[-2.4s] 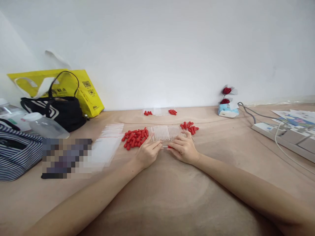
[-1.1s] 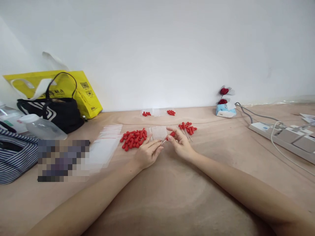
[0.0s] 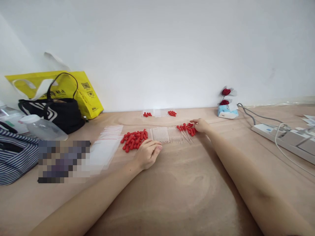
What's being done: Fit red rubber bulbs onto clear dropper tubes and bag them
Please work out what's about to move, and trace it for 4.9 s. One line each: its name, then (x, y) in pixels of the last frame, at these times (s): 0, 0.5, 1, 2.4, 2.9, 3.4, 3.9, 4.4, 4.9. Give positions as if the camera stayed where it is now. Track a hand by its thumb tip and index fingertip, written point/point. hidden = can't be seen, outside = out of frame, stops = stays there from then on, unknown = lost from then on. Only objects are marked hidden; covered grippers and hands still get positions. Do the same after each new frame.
clear dropper tube: hidden hidden hidden hidden hidden hidden (179, 127) (171, 144) (168, 147)
right hand: (194, 124)/(190, 123) (195, 127)/(193, 126) (194, 127)/(192, 127) (167, 153)/(164, 151) (183, 136)/(184, 140) (182, 134)/(183, 135) (182, 130)/(181, 134) (177, 146)/(170, 144) (173, 150)/(167, 148)

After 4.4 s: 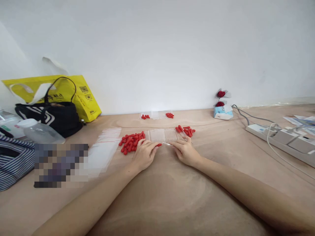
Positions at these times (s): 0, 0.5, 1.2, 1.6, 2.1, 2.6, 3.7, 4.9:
red rubber bulb: (158, 145) (157, 146) (161, 153) (161, 154) (158, 148) hidden hidden hidden
clear dropper tube: (169, 145) (166, 148) (167, 152) (166, 153) (167, 148) hidden hidden hidden
left hand: (157, 147)/(161, 145) (159, 147)/(160, 147) (162, 153)/(162, 155) (162, 154)/(163, 156) (158, 149)/(160, 145) (157, 150)/(158, 148) (158, 151)/(159, 151) (165, 132)/(159, 132)
right hand: (175, 147)/(168, 145) (171, 151)/(165, 150) (174, 152)/(169, 153) (173, 153)/(168, 155) (175, 149)/(171, 149) (186, 136)/(184, 136) (190, 128)/(191, 129) (185, 133)/(183, 132)

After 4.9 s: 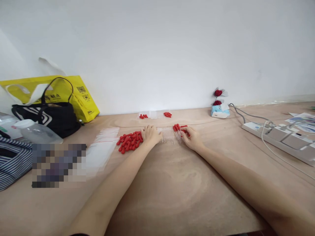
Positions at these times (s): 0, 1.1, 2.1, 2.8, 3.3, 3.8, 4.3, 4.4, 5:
red rubber bulb: (186, 132) (169, 144) (167, 149) (167, 150) (168, 149) (170, 149) (169, 147) (169, 143) (182, 122)
clear dropper tube: hidden (157, 148) (158, 150) (159, 150) (160, 149) (160, 150) (160, 148) (160, 147) (184, 133)
left hand: (162, 132)/(157, 132) (154, 149)/(155, 149) (154, 150)/(159, 150) (156, 150)/(160, 151) (158, 150)/(161, 149) (158, 151)/(159, 152) (158, 150)/(160, 151) (158, 149)/(159, 150) (160, 151)/(161, 150)
right hand: (182, 132)/(180, 132) (170, 146)/(169, 143) (166, 152)/(162, 151) (164, 152)/(162, 153) (165, 153)/(162, 149) (166, 151)/(165, 151) (165, 149)/(165, 148) (164, 148)/(165, 144) (179, 125)/(182, 122)

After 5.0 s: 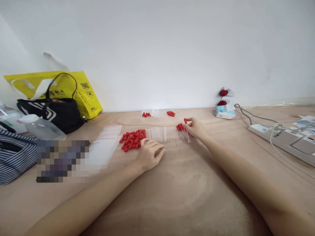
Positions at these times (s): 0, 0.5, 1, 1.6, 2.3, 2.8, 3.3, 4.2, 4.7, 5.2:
red rubber bulb: hidden hidden hidden (189, 132) (168, 144) (169, 146) (170, 147) (169, 145) (172, 145) (170, 137)
clear dropper tube: hidden hidden (171, 149) (165, 149) (159, 144) (162, 145) (162, 147) (161, 146) (162, 146) (161, 142)
left hand: (164, 150)/(165, 149) (180, 145)/(175, 146) (166, 150)/(164, 155) (163, 148)/(161, 150) (156, 144)/(160, 145) (155, 146)/(163, 146) (156, 147)/(164, 148) (159, 146)/(163, 145) (160, 147)/(160, 149) (158, 144)/(160, 145)
right hand: (183, 124)/(186, 121) (184, 123)/(186, 123) (192, 130)/(196, 131) (184, 129)/(187, 130) (167, 148)/(164, 146) (166, 148)/(166, 148) (166, 151)/(167, 150) (165, 147)/(165, 146) (167, 148)/(168, 148) (165, 142)/(167, 137)

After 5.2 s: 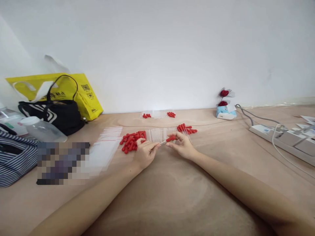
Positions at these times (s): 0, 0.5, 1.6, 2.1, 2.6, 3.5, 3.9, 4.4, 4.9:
red rubber bulb: (171, 138) (186, 121) hidden hidden hidden hidden hidden hidden hidden
clear dropper tube: (162, 143) (186, 133) hidden hidden hidden hidden hidden hidden hidden
clear dropper tube: hidden hidden hidden hidden (171, 147) (163, 148) stops
left hand: (159, 145)/(161, 146) (163, 149)/(163, 150) (162, 149)/(163, 151) (178, 148)/(172, 148) (167, 147)/(167, 151) (161, 148)/(159, 150) stops
right hand: (166, 144)/(168, 138) (182, 123)/(187, 117) (178, 128)/(179, 130) (189, 131)/(193, 130) (191, 132)/(192, 133) (178, 140)/(180, 144) (175, 144)/(176, 146) (171, 146)/(175, 146) (193, 129)/(192, 132)

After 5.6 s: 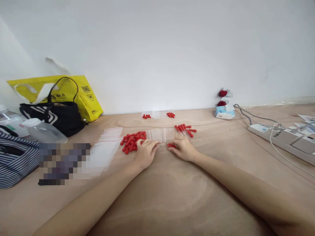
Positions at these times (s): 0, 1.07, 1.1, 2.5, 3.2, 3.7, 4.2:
red rubber bulb: (171, 146) (171, 148) (171, 148) (171, 149) (172, 135) (187, 121) (190, 128)
clear dropper tube: (160, 145) (163, 148) (163, 148) (163, 149) (165, 145) (187, 133) hidden
left hand: (157, 146)/(160, 145) (157, 149)/(165, 149) (157, 149)/(165, 149) (162, 150)/(162, 152) (162, 149)/(163, 150) (163, 149)/(163, 154) (164, 152)/(165, 152)
right hand: (170, 148)/(169, 146) (168, 150)/(167, 150) (168, 150)/(167, 151) (167, 152)/(166, 151) (169, 138)/(168, 132) (185, 124)/(186, 122) (188, 127)/(190, 129)

